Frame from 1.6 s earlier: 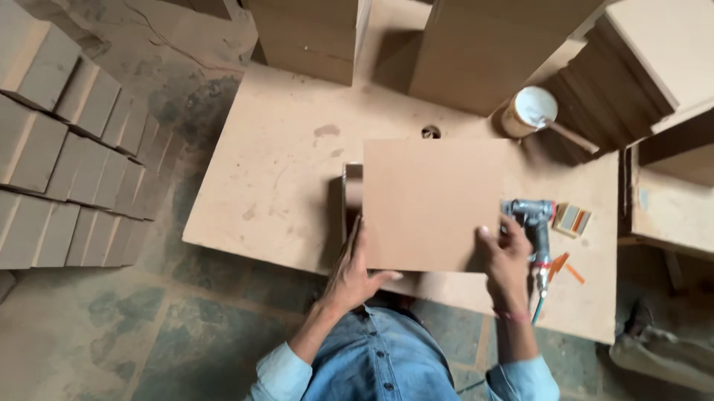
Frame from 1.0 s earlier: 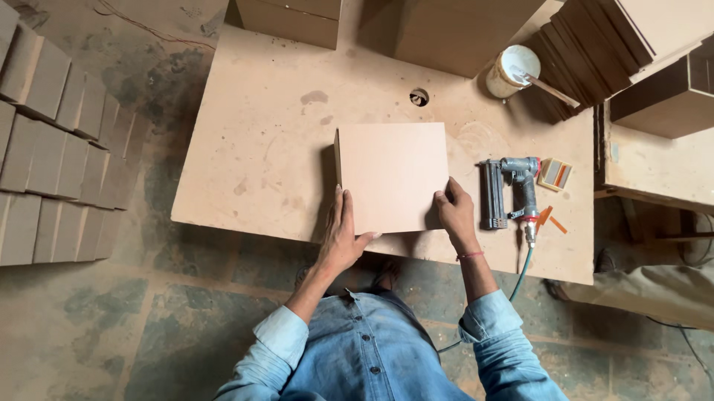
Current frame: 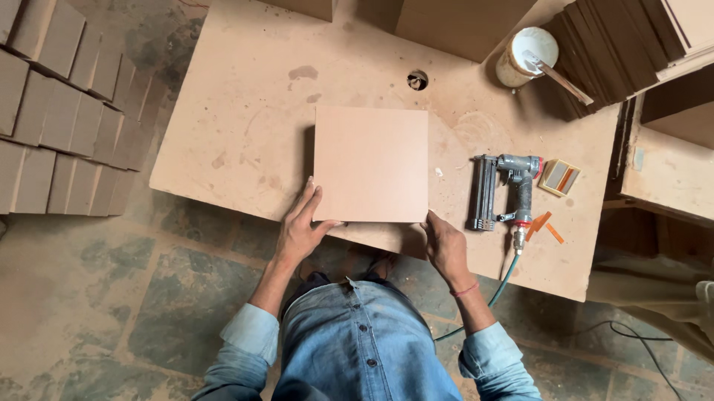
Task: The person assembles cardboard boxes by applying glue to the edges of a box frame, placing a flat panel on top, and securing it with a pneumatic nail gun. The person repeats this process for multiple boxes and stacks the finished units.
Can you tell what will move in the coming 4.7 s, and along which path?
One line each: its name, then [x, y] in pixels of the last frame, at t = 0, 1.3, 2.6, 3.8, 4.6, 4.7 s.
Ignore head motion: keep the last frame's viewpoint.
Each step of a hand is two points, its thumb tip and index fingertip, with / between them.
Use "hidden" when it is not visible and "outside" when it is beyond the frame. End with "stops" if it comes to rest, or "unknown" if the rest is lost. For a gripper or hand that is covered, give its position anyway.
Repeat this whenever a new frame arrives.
square MDF panel: [370, 164] [390, 165] [404, 160] stops
square MDF box frame: hidden [330, 158] [342, 150] [346, 187] [345, 144] [345, 145]
pneumatic nail gun: [508, 185] [486, 246] [412, 250] [425, 243] [469, 248] [468, 248]
left hand: [337, 223]/[318, 187] [361, 227]/[343, 191] [364, 222]/[360, 189] [358, 137]/[367, 103] [363, 204]/[350, 187] [363, 205]/[351, 187]
right hand: [423, 224]/[424, 209] [485, 272]/[487, 258] [416, 278]/[428, 274] [421, 264]/[431, 265] [462, 276]/[469, 263] [460, 274]/[468, 262]

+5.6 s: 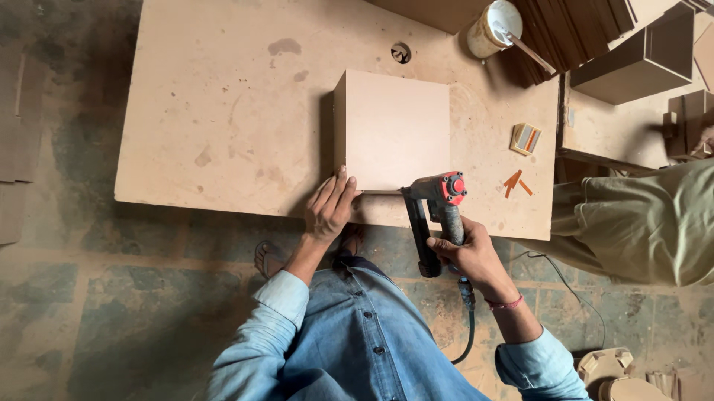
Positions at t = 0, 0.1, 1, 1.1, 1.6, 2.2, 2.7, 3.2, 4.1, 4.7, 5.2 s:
square MDF panel: [397, 131] [398, 131] [396, 133] [395, 134] [386, 134] [383, 156] [387, 154] [391, 153] [397, 152] [391, 134] [377, 148]
square MDF box frame: [339, 128] [340, 127] [338, 126] [336, 122] [348, 184] [371, 216] [332, 147] [336, 139] [341, 137] [362, 189] [319, 145]
pneumatic nail gun: [435, 214] [436, 214] [405, 219] [412, 223] [443, 204] [456, 250] [446, 249] [426, 243] [391, 235] [463, 208] [468, 233]
left hand: [360, 186]/[353, 174] [360, 186]/[353, 174] [336, 203]/[357, 177] [345, 181]/[355, 173] [342, 149]/[335, 110] [342, 208]/[332, 190] [345, 206]/[336, 189] [334, 201]/[339, 191] [328, 194]/[346, 177] [345, 164]/[338, 123] [340, 212]/[332, 194]
right hand: [429, 239]/[434, 233] [428, 239]/[434, 233] [399, 246]/[401, 236] [405, 249]/[413, 244] [431, 223]/[438, 222] [448, 273]/[457, 274] [439, 273]/[448, 273] [415, 268]/[423, 264] [380, 266]/[385, 251] [446, 224]/[453, 217] [460, 250]/[463, 249]

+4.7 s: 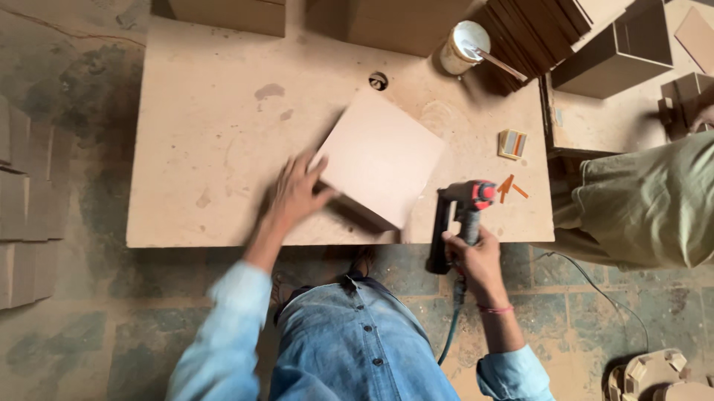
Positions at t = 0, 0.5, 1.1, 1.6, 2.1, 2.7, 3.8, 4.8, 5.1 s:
square MDF panel: [380, 156] [373, 170] [379, 170] [382, 192] outside outside outside outside outside
square MDF box frame: [359, 211] [317, 174] hidden hidden hidden outside outside outside outside
pneumatic nail gun: [461, 217] [470, 242] [464, 172] stops
left hand: [341, 189]/[330, 152] [342, 234]/[332, 218] [319, 148]/[300, 137] [324, 223]/[302, 208] [235, 92]/[202, 24] outside outside outside [216, 110]/[211, 104]
right hand: [445, 235]/[451, 227] [461, 259]/[465, 258] [472, 162]/[479, 154] [391, 191]/[380, 177] [396, 8]/outside outside outside outside outside

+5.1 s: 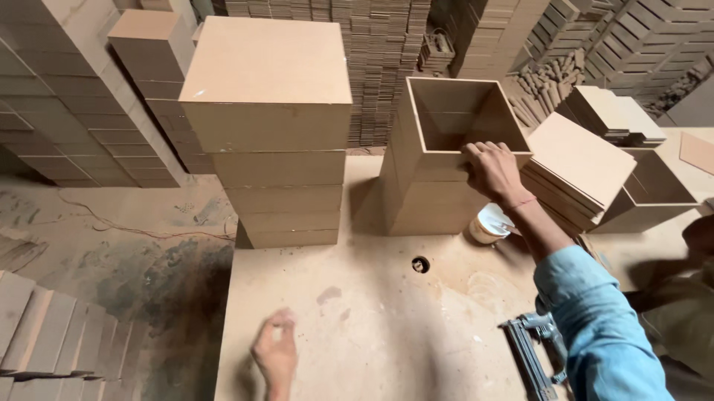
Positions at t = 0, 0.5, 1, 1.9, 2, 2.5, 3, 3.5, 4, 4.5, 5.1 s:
square MDF box frame: [464, 123] [478, 110] [422, 296] [398, 387] [397, 387] [382, 369] [382, 360] [384, 359] [394, 362] [404, 374] [416, 369]
glue spreader stick: [527, 238] [527, 238] [527, 238] [516, 234] [511, 240] [528, 273] [458, 327] [465, 381] outside outside outside
left hand: [288, 317]/[284, 314] [348, 338]/[349, 325] [368, 364]/[354, 322] [342, 386]/[334, 368] [341, 385]/[333, 368] [327, 360]/[318, 341] [328, 353]/[320, 329] [330, 350]/[324, 334] [345, 335]/[333, 331] [336, 377]/[334, 344] outside
right hand: [462, 169]/[465, 155] [467, 98]/[479, 105] [459, 364]/[465, 354] [509, 236]/[508, 236] [511, 243]/[505, 239] [527, 275]/[514, 273] [474, 337]/[453, 322] [486, 376]/[458, 370] outside outside outside

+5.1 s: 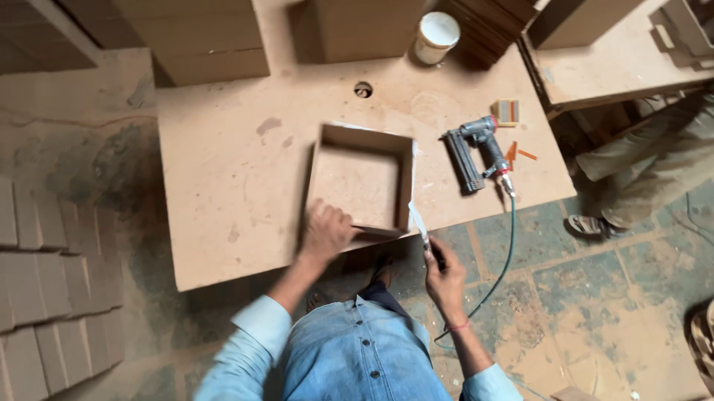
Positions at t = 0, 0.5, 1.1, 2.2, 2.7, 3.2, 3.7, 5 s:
square MDF box frame: [363, 180] [365, 185] [376, 180] [393, 178] [389, 180] [360, 173] [368, 192] [368, 192]
glue spreader stick: [425, 235] [357, 265] [411, 242] [374, 247] [500, 178] [465, 29] [475, 34] [475, 34]
square MDF panel: outside outside outside outside outside outside outside [370, 158]
left hand: [362, 230]/[347, 218] [302, 191]/[308, 175] [349, 221]/[341, 208] [306, 230]/[303, 217] [378, 237]/[377, 212] [354, 231]/[346, 215] [336, 227]/[336, 222] [359, 222]/[322, 187]
right hand: [425, 251]/[428, 235] [377, 289]/[363, 259] [416, 260]/[419, 239] [383, 283]/[379, 243] [502, 198]/[507, 178] [443, 35]/[442, 31] outside [413, 164]/[419, 148]

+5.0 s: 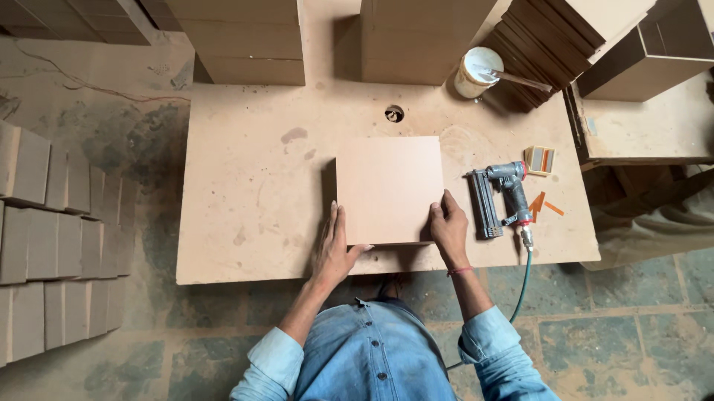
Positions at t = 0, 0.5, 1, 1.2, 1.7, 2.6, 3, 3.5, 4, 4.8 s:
pneumatic nail gun: [500, 193] [500, 193] [500, 193] [500, 193] [496, 193] [485, 266] [478, 269] [436, 265] [423, 267] [401, 270]
square MDF box frame: [385, 245] [387, 245] [386, 245] [386, 245] [384, 247] [339, 188] [341, 184] stops
left hand: [368, 247]/[338, 205] [364, 246]/[338, 207] [348, 246]/[334, 217] [348, 247]/[333, 217] [342, 248]/[332, 218] [364, 250]/[350, 220] [367, 249]/[353, 219] [359, 248]/[354, 220] [355, 246]/[357, 220] [334, 247]/[358, 220]
right hand: [433, 199]/[442, 184] [427, 205]/[439, 188] [431, 245]/[434, 231] [431, 245]/[434, 233] [497, 214]/[520, 197] [481, 288]/[482, 275] [472, 290]/[477, 278] [435, 290]/[442, 289] [422, 294]/[428, 283] [404, 300]/[410, 287]

